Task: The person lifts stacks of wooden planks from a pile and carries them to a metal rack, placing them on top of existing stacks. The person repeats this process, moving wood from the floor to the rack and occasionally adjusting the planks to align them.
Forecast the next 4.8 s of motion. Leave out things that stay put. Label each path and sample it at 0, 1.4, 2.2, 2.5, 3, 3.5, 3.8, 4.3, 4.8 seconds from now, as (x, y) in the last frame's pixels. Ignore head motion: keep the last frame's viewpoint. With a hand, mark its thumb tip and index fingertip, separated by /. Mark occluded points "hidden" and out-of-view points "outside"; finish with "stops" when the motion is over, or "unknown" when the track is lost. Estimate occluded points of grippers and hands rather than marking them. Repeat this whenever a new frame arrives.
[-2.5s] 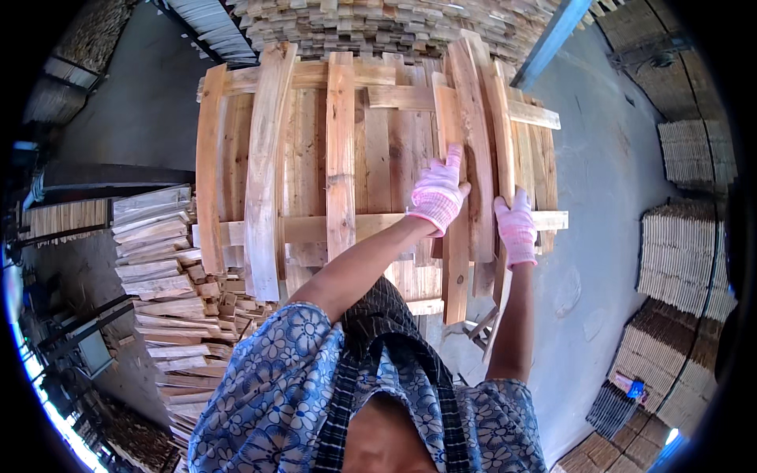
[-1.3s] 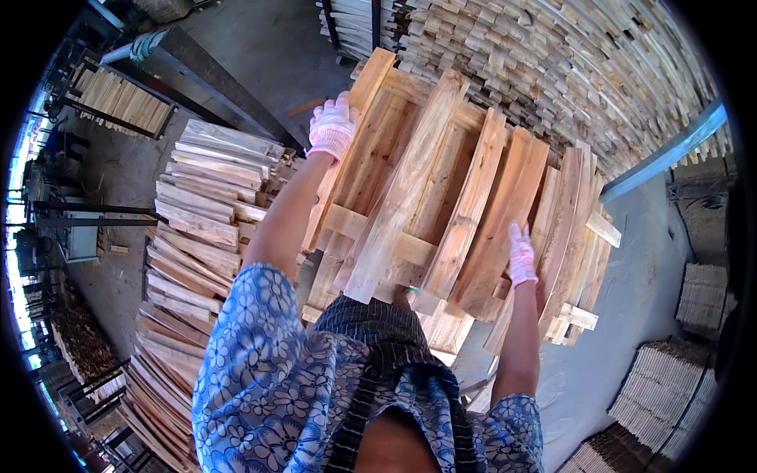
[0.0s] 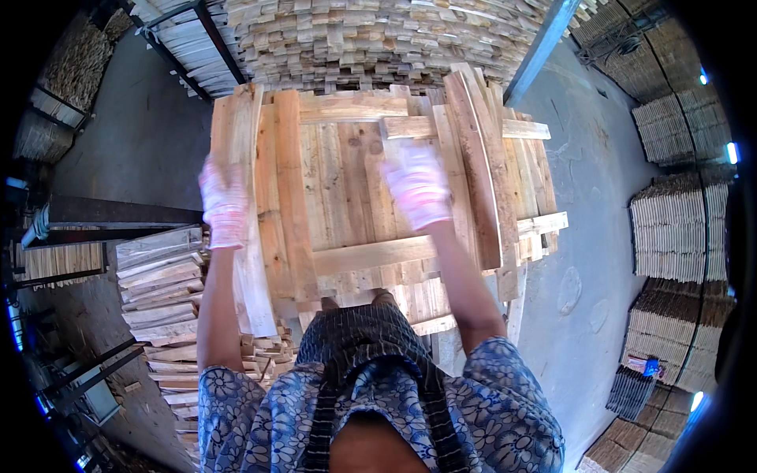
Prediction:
orange wooden plank: (220, 148) (228, 206) (228, 206) (228, 206) (232, 199) (243, 175) stops
light tan wooden plank: hidden (391, 189) (351, 192) (333, 205) (328, 185) stops
reddish wooden plank: (475, 166) (446, 195) (446, 208) (450, 216) (363, 199) (350, 183) stops
light wooden plank: hidden hidden hidden hidden hidden (489, 136) (490, 147) (486, 159) (453, 160)
brown wooden plank: hidden hidden hidden hidden hidden (504, 131) (507, 175) (522, 179) (516, 171)
left hand: (233, 166)/(214, 152) (404, 174)/(375, 135) (358, 181)/(343, 144) (338, 178)/(326, 151) (225, 224)/(222, 213) (232, 189)/(218, 178) (465, 176)/(449, 155) (497, 165)/(486, 131) (469, 177)/(458, 145)
right hand: (382, 169)/(401, 146) (447, 207)/(461, 184) (455, 189)/(470, 146) (442, 236)/(464, 194) (345, 192)/(367, 163) (482, 167)/(492, 136) (487, 170)/(497, 146) (516, 170)/(529, 156) (509, 169)/(521, 148)

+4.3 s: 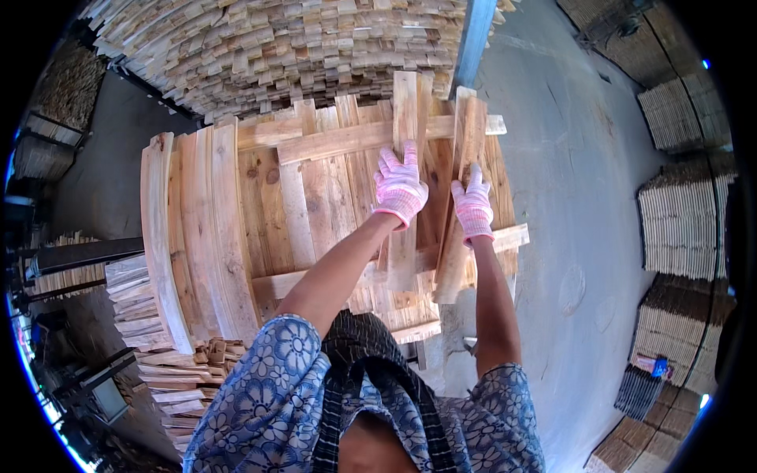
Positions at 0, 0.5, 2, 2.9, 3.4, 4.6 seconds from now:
light wooden plank: (405, 177) (349, 189) hidden hidden hidden hidden
bundle of wooden planks: hidden hidden (219, 466) (217, 467) (220, 465) (205, 443)
left hand: (418, 184)/(404, 142) (364, 209)/(351, 170) outside outside outside (221, 450)/(234, 444)
right hand: (453, 185)/(474, 165) (443, 184)/(460, 156) (209, 428)/(204, 428) (226, 472)/(213, 449) outside/(210, 450) (196, 431)/(205, 427)

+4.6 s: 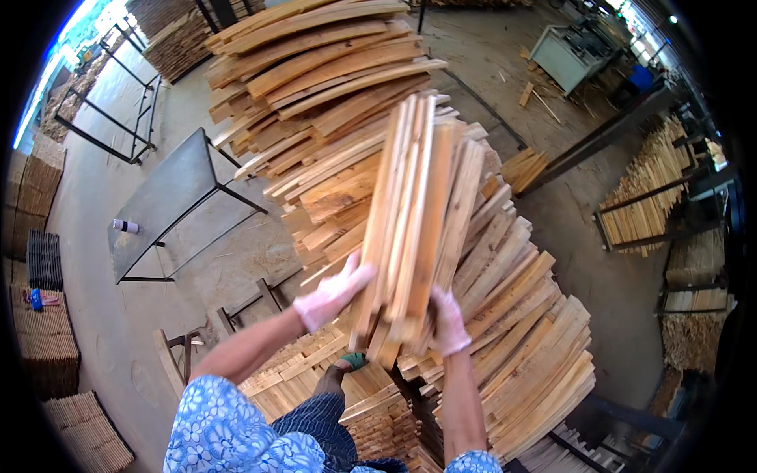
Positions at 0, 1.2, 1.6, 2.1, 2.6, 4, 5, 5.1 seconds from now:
bundle of wooden planks: (414, 225) (462, 420) outside outside outside outside stops
left hand: (369, 275)/(355, 259) (424, 358)/(438, 362) outside outside outside outside outside outside
right hand: (431, 289)/(419, 276) outside/(465, 454) outside outside outside outside outside outside

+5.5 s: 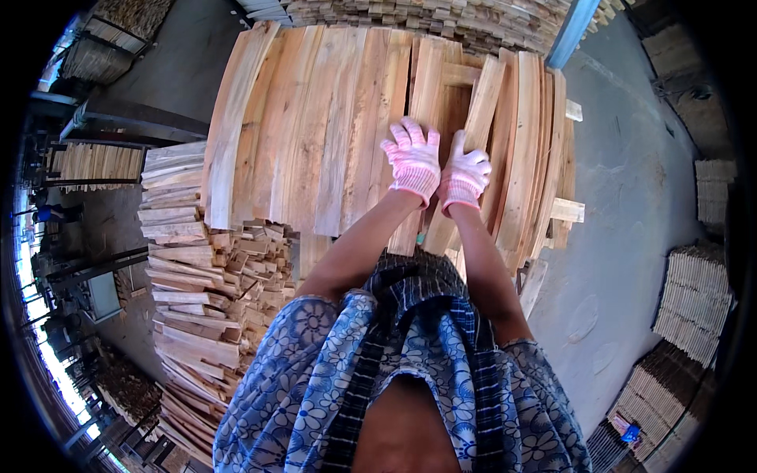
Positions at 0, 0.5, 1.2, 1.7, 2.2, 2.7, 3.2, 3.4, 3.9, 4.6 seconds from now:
bundle of wooden planks: (523, 160) (534, 142) (529, 146) (530, 158) (545, 166) (543, 169) (531, 167) stops
left hand: (426, 154)/(422, 126) (414, 150)/(399, 117) (378, 157)/(362, 132) (510, 148)/(488, 120) (483, 158)/(479, 132) (546, 181)/(535, 140) (510, 152)/(492, 133) (498, 146)/(482, 136) (514, 176)/(518, 159) (527, 158)/(527, 121)
right hand: (449, 170)/(464, 136) (483, 157)/(488, 130) (431, 147)/(448, 125) (513, 151)/(545, 128) (557, 157)/(572, 138) (559, 176)/(573, 156) (536, 165)/(558, 140) (545, 166)/(567, 139) (538, 160)/(559, 130) (542, 161)/(561, 138)

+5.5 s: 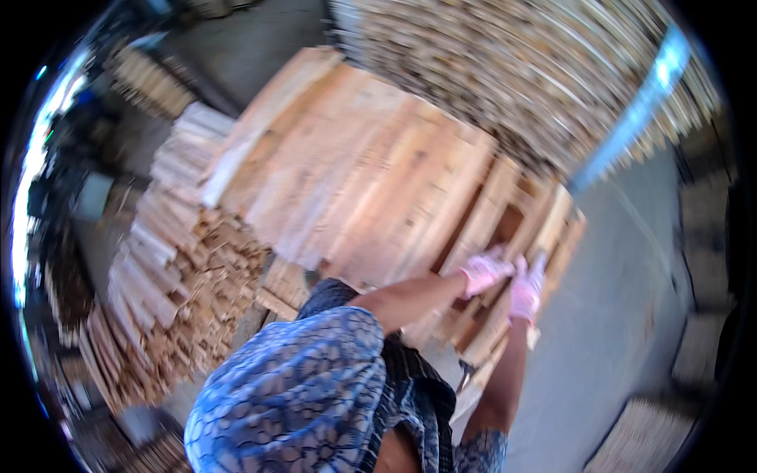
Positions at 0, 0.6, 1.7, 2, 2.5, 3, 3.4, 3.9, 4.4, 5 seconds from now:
pale wooden plank: (260, 122) (260, 122) (260, 122) (260, 122) (275, 113) (208, 195) (297, 315) (353, 303) (336, 308) (358, 323)
bundle of wooden planks: (509, 260) (512, 276) hidden hidden hidden hidden hidden hidden hidden hidden
narrow cream wooden plank: hidden (532, 270) (535, 306) (542, 287) (449, 205) (457, 196) (448, 188) (447, 183) (449, 175) (450, 175)
left hand: (517, 268)/(504, 244) (498, 272)/(492, 250) (424, 264)/(434, 234) (397, 203)/(397, 181) (297, 117)/(282, 95) (199, 168)/(218, 167) (283, 300)/(306, 304) (354, 289)/(372, 289) (350, 290)/(360, 290) (368, 317)/(371, 312)
right hand: (520, 260)/(542, 253) (513, 271)/(544, 260) (533, 288)/(558, 280) (535, 276)/(558, 259) (446, 233)/(456, 201) (457, 217)/(463, 184) (436, 196)/(443, 166) (438, 190)/(443, 160) (446, 186)/(450, 156) (448, 185)/(453, 155)

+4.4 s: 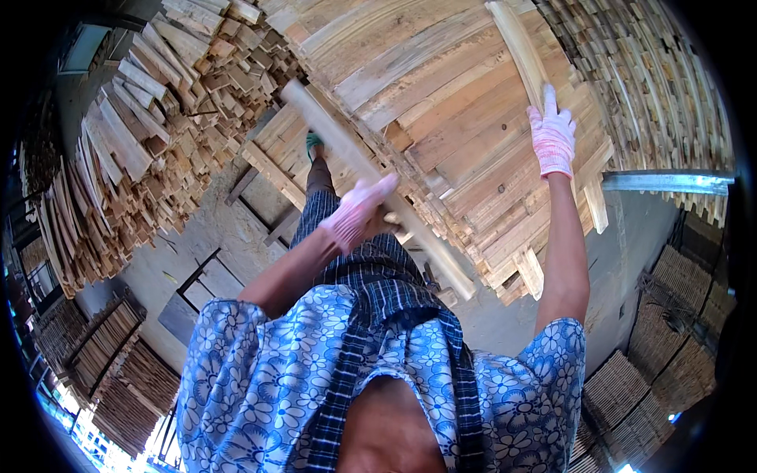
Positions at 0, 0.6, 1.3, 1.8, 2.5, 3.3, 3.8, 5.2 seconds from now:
pale wooden plank: (378, 189) (384, 212) (410, 229) (356, 186) (349, 98) (336, 49) (385, 22) hidden
narrow cream wooden plank: (544, 104) (544, 104) (550, 126) (546, 100) (525, 42) outside outside hidden
left hand: (405, 173)/(407, 175) (399, 209)/(398, 203) (424, 232)/(429, 226) (373, 199)/(377, 189) (358, 91)/(356, 97) (338, 35)/(338, 50) (335, 74)/(335, 64) (99, 281)/(108, 281)
right hand: (531, 110)/(549, 87) (534, 111)/(552, 88) (529, 109)/(549, 86) (538, 118)/(558, 94) (521, 59)/(537, 31) outside (385, 50)/(395, 11) (96, 219)/(98, 213)

